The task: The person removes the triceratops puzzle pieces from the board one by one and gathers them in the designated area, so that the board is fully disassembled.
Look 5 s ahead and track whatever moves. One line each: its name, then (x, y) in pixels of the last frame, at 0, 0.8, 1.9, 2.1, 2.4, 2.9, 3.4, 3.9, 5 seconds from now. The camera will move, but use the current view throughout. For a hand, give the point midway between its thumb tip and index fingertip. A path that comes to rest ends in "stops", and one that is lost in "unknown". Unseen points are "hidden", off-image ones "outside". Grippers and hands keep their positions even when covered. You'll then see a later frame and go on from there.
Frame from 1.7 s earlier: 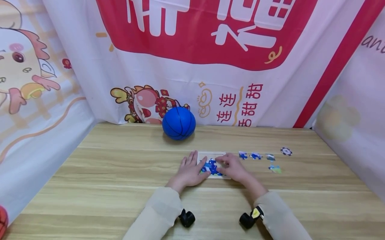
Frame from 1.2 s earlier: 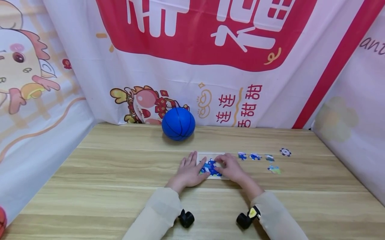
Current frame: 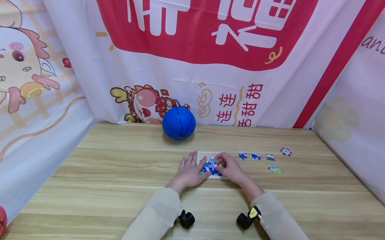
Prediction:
dark blue and white puzzle piece: (213, 162) (215, 159) (265, 160) (264, 164) (262, 166) stops
right hand: (212, 163) (214, 159) (264, 160) (264, 163) (262, 165) (260, 166) (260, 165) (258, 157) (207, 161)

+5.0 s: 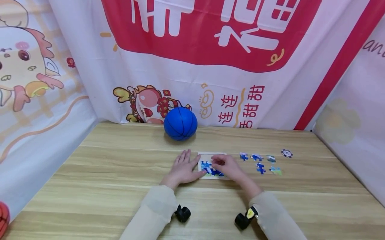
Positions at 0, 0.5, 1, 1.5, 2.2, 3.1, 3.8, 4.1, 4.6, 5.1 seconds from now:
light blue puzzle piece: (205, 165) (205, 165) (206, 164) (206, 164) (217, 157) (249, 161) (247, 166) stops
right hand: (208, 162) (205, 164) (205, 163) (205, 163) (216, 156) (248, 161) (245, 165) (246, 165) (245, 164) (239, 159)

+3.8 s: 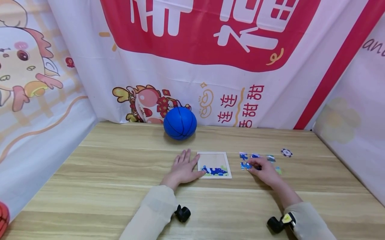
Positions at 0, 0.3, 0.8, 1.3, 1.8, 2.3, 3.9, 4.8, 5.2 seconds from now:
green and blue corner puzzle piece: (224, 171) (224, 171) (224, 171) (224, 171) (224, 171) (224, 171) (224, 171) (235, 164) (260, 163)
right hand: (245, 165) (245, 165) (245, 163) (239, 159) (224, 169) (222, 171) (222, 171) (234, 164) (259, 164)

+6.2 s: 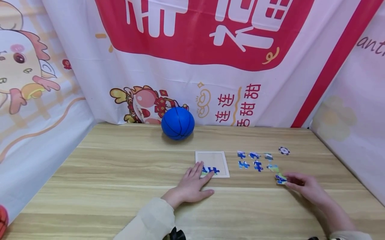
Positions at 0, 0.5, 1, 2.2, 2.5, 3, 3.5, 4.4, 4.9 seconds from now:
right hand: (280, 177) (278, 180) (278, 181) (229, 159) (214, 162) (210, 170) stops

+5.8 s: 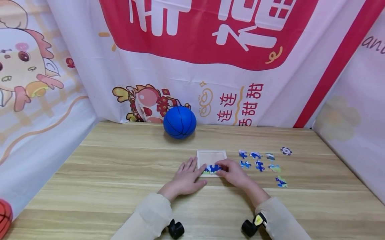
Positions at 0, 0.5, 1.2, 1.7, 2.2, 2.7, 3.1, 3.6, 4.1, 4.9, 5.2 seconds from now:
wide dark blue puzzle piece: (214, 168) (225, 164) (270, 168) (270, 177) (267, 179) stops
right hand: (212, 167) (224, 163) (268, 167) (270, 176) (265, 178) (263, 178) (263, 177) (266, 171) (242, 159) (207, 166) (205, 169)

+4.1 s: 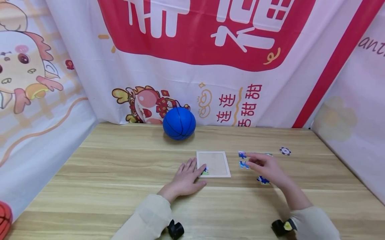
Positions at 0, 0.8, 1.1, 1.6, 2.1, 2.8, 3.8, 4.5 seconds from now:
green, white and blue corner puzzle piece: (206, 171) (206, 171) (206, 171) (205, 170) (205, 168) (206, 168) (250, 166) (249, 177)
right hand: (241, 159) (207, 166) (204, 169) (204, 171) (204, 169) (205, 168) (247, 165) (247, 176)

